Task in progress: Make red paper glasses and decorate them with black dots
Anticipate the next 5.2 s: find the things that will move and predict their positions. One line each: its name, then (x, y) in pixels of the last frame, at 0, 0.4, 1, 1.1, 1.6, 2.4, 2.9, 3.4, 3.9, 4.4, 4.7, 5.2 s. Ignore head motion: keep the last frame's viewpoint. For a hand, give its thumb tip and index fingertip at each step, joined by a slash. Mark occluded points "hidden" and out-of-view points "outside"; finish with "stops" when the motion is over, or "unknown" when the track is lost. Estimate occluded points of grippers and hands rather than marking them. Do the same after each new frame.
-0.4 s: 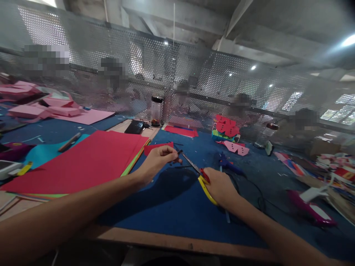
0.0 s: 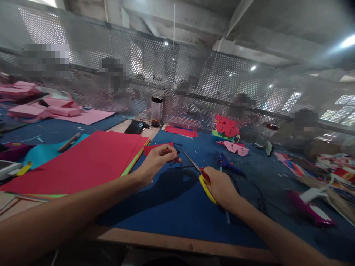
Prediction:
red and yellow scissors: (201, 174) (200, 176) (199, 177) (199, 177) (199, 177) (202, 169) (202, 168) (201, 167) (203, 166) (215, 157) (215, 157) (212, 162)
long black paper strip: (183, 167) (183, 167) (183, 167) (183, 167) (183, 167) (183, 167) (183, 167) (183, 167) (183, 167) (192, 166) (192, 168) (191, 174)
left hand: (179, 153)/(178, 156) (178, 154)/(178, 156) (179, 155)/(178, 157) (179, 155)/(178, 157) (179, 155)/(178, 157) (180, 155)/(178, 157) (180, 157)/(178, 157) (178, 166)/(178, 166) (177, 165)/(178, 166) (187, 169)/(185, 171) (188, 173)/(186, 173) (195, 170)/(197, 179)
right hand: (203, 178)/(205, 180) (201, 179)/(203, 180) (199, 180)/(203, 182) (199, 180)/(203, 182) (199, 181)/(203, 183) (204, 175)/(206, 177) (203, 172)/(206, 174) (203, 172)/(206, 173) (205, 171)/(207, 172) (207, 160)/(206, 164) (207, 162)/(207, 166) (203, 168)/(203, 170)

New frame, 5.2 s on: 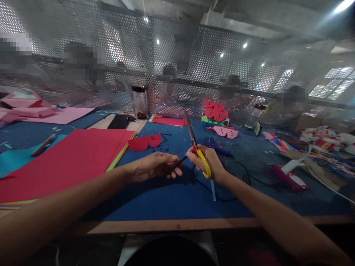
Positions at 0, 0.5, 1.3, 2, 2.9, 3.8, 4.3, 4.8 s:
red and yellow scissors: (196, 149) (195, 148) (190, 156) (189, 159) stops
long black paper strip: (179, 163) (179, 159) (160, 153) (156, 151) stops
left hand: (178, 158)/(182, 166) (179, 163)/(177, 166) (167, 147)/(167, 147) (162, 143)/(162, 143) (163, 144)/(162, 145) stops
right hand: (187, 155)/(189, 157) (185, 156)/(186, 158) (190, 160)/(194, 159) (190, 163)/(194, 163) (191, 163)/(195, 164) (191, 163)/(196, 165) (190, 162)/(194, 160) (190, 163)/(195, 164)

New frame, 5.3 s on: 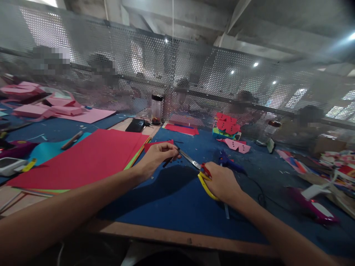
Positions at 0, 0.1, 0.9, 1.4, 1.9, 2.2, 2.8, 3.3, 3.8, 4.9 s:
long black paper strip: (170, 159) (170, 159) (173, 156) (172, 156) (172, 156) (172, 156) (174, 154) stops

